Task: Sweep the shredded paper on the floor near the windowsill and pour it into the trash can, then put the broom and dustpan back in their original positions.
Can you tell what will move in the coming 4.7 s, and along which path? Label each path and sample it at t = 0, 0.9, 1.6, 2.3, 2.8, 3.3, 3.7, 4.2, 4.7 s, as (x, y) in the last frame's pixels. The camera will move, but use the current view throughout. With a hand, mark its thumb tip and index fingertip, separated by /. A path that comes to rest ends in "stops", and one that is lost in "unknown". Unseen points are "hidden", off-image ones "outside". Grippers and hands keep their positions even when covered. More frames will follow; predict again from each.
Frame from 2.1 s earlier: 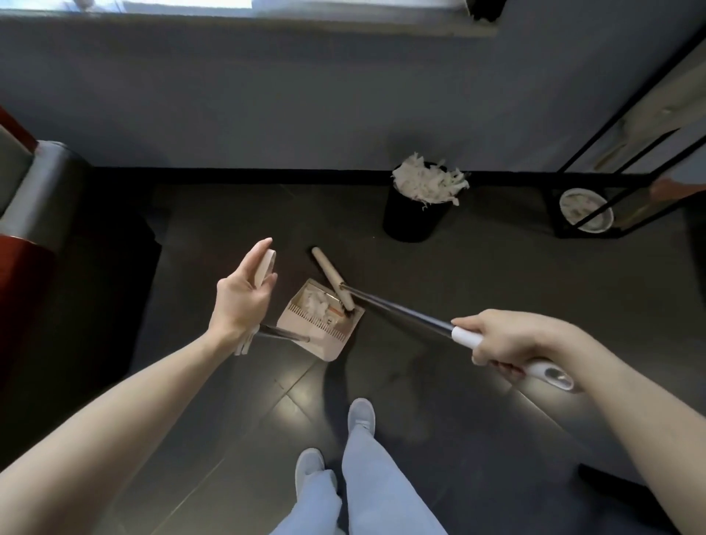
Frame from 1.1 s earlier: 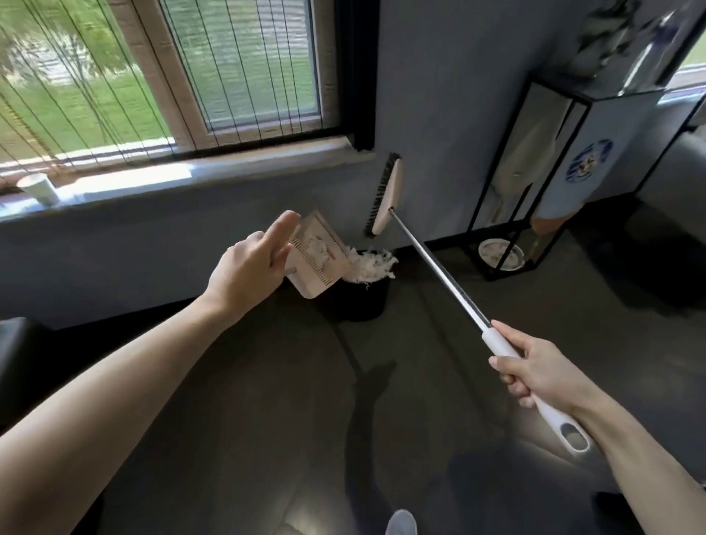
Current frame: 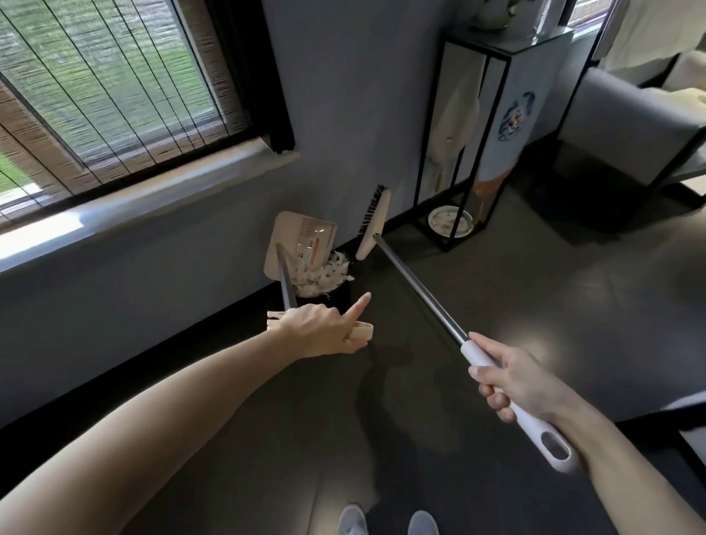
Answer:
pink long-handled dustpan: (299, 249) (278, 276) (285, 289) (253, 298) (120, 473) outside (60, 356) (120, 277) (127, 273)
broom with metal shaft and white grip: (439, 312) (396, 339) (405, 371) (395, 370) (261, 298) (146, 298) (100, 261) (140, 237) (171, 238)
clump of shredded white paper: (308, 274) (284, 300) (303, 321) (297, 324) hidden hidden hidden hidden hidden
left hand: (366, 335)/(368, 282) (309, 449)/(336, 411) (302, 471)/(333, 430) (292, 420)/(315, 369) outside outside (34, 274)/(47, 241) (96, 234)/(112, 225) (127, 240)/(143, 222)
right hand: (469, 371)/(465, 329) (416, 394)/(419, 351) (417, 424)/(424, 379) (404, 422)/(410, 376) (246, 117)/(249, 189) (140, 233)/(72, 149) (112, 206)/(56, 132) (149, 211)/(104, 160) (191, 217)/(160, 162)

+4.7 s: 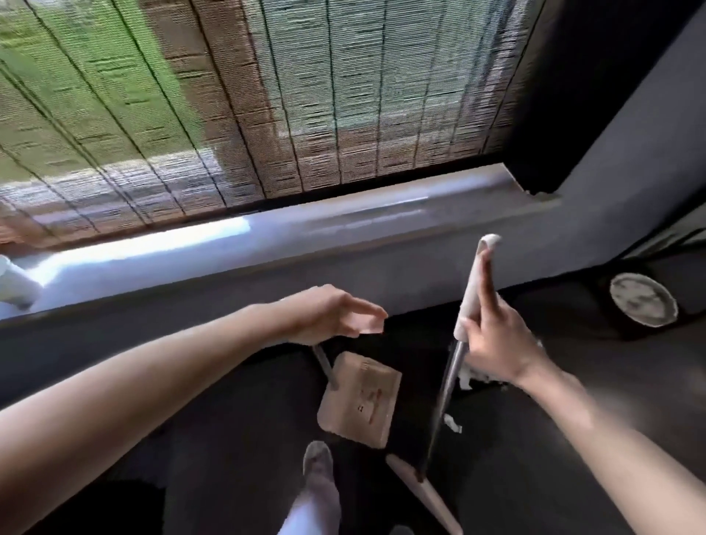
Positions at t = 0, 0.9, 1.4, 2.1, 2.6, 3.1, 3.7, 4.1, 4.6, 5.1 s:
pink long-handled dustpan: (360, 399) outside outside outside outside outside outside outside outside outside
broom with metal shaft and white grip: (451, 375) outside outside outside outside outside outside outside outside outside
small white paper scrap: (452, 424) (452, 424) (452, 424) (473, 467) (497, 516) outside outside outside hidden hidden
left hand: (359, 332)/(389, 310) outside/(406, 529) outside outside outside outside outside outside outside unknown
right hand: (464, 323)/(485, 248) outside outside outside outside outside outside outside outside outside

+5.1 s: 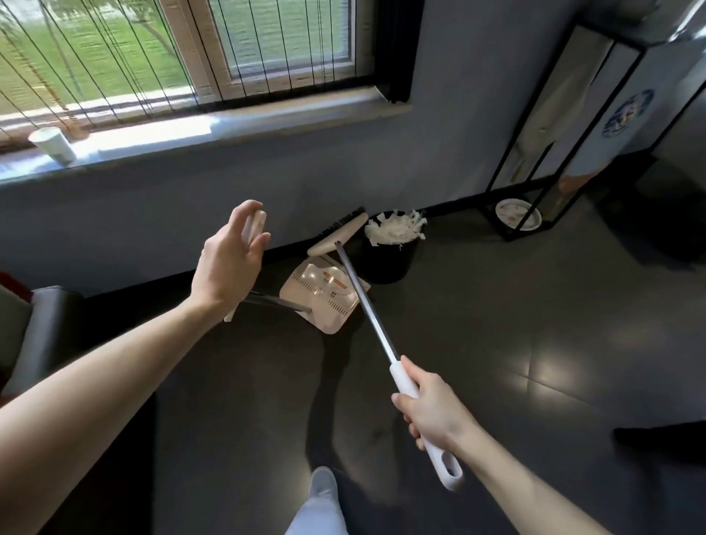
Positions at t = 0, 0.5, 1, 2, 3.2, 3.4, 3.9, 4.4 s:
pink long-handled dustpan: (323, 293) (392, 273) (448, 171) (430, 199) (441, 195) (437, 191) (426, 172) (439, 186)
broom with metal shaft and white grip: (383, 339) (464, 315) (531, 283) (555, 299) (546, 320) (541, 320) (522, 318) (520, 327)
left hand: (267, 234)/(259, 206) (308, 190)/(302, 150) (442, 145)/(469, 109) (450, 168)/(471, 143) (454, 220)/(420, 218) (451, 218)/(412, 213) (420, 269)/(385, 243) (397, 290)/(375, 257)
right hand: (393, 392)/(399, 348) (471, 385)/(479, 334) (525, 350)/(541, 305) (540, 340)/(561, 310) (532, 354)/(552, 329) (528, 354)/(531, 334) (513, 351)/(525, 324) (510, 361)/(524, 331)

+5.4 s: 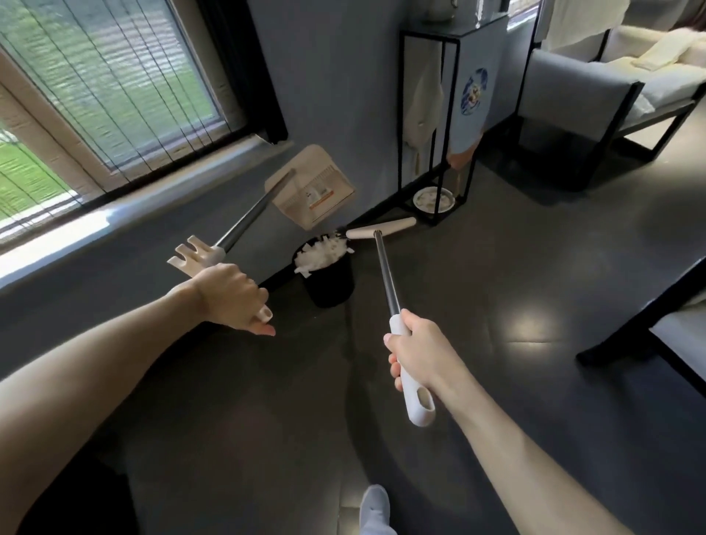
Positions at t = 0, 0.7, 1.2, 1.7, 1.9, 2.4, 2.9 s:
pink long-handled dustpan: (309, 188) (190, 381) (140, 346) (180, 249) (178, 231) (151, 237) (145, 240)
broom with metal shaft and white grip: (394, 303) (322, 248) (210, 238) (180, 202) (173, 200) (168, 214) (164, 211)
left hand: (277, 336)/(260, 300) (109, 222)/(70, 224) (114, 269)/(99, 246) (117, 242)/(129, 214) (120, 232)/(131, 205) (132, 224)/(140, 204) (135, 233)/(142, 215)
right hand: (389, 338)/(394, 304) (290, 157)/(298, 155) (202, 196)/(176, 139) (170, 173)/(146, 122) (166, 181)/(138, 132) (169, 203)/(144, 168) (171, 207)/(148, 165)

